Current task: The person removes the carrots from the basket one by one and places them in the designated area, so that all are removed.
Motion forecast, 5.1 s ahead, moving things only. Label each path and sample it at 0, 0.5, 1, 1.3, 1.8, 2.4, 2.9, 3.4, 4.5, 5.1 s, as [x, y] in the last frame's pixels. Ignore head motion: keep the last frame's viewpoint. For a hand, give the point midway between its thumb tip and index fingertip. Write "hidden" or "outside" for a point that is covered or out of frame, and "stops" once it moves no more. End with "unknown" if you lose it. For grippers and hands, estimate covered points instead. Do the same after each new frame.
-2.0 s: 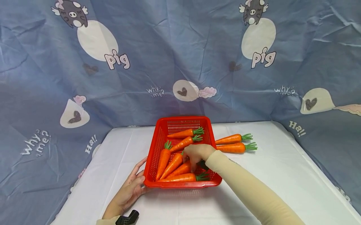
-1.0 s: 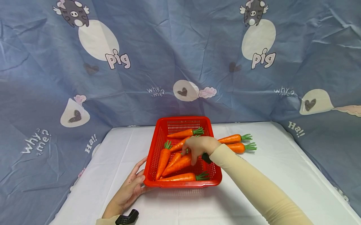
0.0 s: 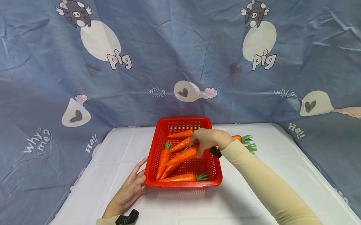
orange toy carrot: [184, 156] [190, 150] [197, 146] [202, 145] [209, 143] [222, 143] [229, 142] [236, 145] [241, 151] [235, 156]
right hand: [190, 153] [196, 148] [202, 145] [208, 145] [215, 144] [226, 144] [234, 145] [241, 148] [247, 154] [240, 158]

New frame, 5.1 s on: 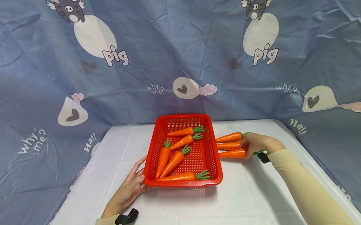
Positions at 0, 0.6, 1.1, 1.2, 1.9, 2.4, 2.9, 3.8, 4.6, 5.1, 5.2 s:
right hand: [241, 155] [238, 155] [238, 155] [238, 155] [237, 154] [237, 152] [236, 152] [224, 143] [209, 145] [196, 148] [193, 149]

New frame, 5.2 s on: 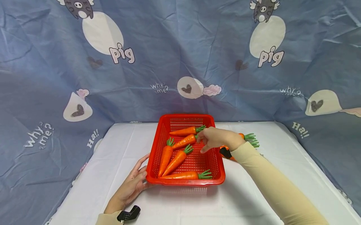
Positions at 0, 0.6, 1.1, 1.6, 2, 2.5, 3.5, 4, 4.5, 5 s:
orange toy carrot: [184, 176] [184, 176] [184, 176] [184, 176] [184, 176] [184, 176] [184, 176] [183, 173] [183, 168] [184, 166]
right hand: [196, 149] [182, 163] [179, 169] [184, 177] [185, 178] [185, 178] [185, 177] [184, 174] [186, 170] [187, 168]

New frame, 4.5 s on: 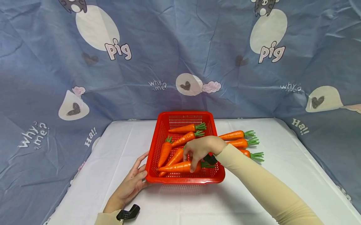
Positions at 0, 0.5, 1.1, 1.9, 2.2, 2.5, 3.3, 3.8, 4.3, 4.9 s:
orange toy carrot: [183, 167] [183, 165] [185, 161] [193, 154] [199, 152] [205, 150] [222, 148] [230, 150] [236, 151] [242, 154]
right hand: [185, 169] [187, 166] [188, 161] [198, 155] [203, 153] [209, 152] [225, 152] [234, 152] [240, 154] [246, 156]

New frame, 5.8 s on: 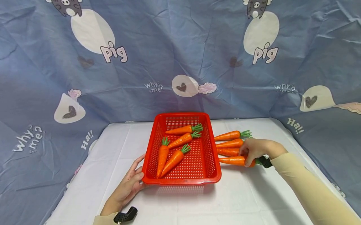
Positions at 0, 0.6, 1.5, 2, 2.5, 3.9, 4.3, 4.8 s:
right hand: [240, 163] [239, 164] [235, 165] [237, 164] [237, 162] [226, 149] [219, 146] [205, 143]

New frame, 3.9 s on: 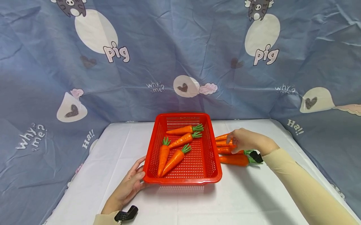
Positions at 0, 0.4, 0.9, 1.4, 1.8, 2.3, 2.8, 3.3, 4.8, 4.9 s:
right hand: [226, 149] [220, 146] [206, 143] [190, 140] [180, 145] [176, 154] [175, 157] [174, 159] [178, 156] [178, 155]

